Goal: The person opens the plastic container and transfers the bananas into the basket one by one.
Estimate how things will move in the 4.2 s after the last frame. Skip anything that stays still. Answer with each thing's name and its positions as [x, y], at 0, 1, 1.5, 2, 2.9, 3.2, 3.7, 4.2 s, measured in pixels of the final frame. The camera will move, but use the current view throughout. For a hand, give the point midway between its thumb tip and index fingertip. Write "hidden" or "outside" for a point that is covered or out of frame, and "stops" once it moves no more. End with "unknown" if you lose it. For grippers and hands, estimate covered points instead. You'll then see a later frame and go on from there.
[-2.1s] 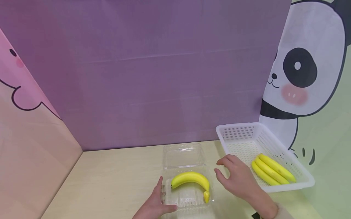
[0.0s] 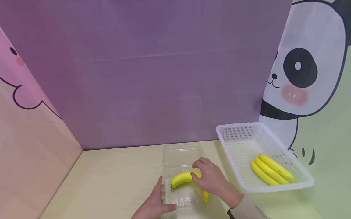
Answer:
small yellow banana bunch: [192, 176] [191, 176] [190, 178] [188, 182] [185, 188] [185, 188] stops
right hand: [188, 170] [183, 174] [181, 176] [177, 181] [173, 189] [173, 189] [173, 186] [174, 185]

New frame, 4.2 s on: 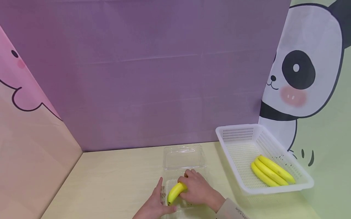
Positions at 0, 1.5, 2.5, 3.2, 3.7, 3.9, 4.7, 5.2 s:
small yellow banana bunch: [186, 187] [190, 178] [196, 166] [202, 161] [208, 158] [211, 156] [228, 152] [235, 150]
right hand: [174, 187] [179, 178] [186, 167] [191, 162] [197, 158] [199, 157] [216, 152] [222, 150]

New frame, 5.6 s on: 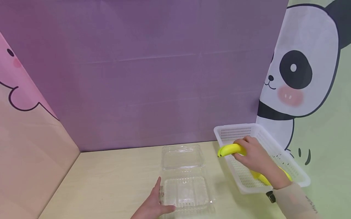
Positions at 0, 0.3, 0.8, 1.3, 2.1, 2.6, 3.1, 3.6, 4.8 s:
small yellow banana bunch: [240, 148] [242, 149] [247, 151] [251, 154] [253, 158] [253, 161] stops
right hand: [227, 149] [230, 149] [235, 151] [239, 153] [241, 158] [241, 160] [243, 161] [242, 162] [239, 159]

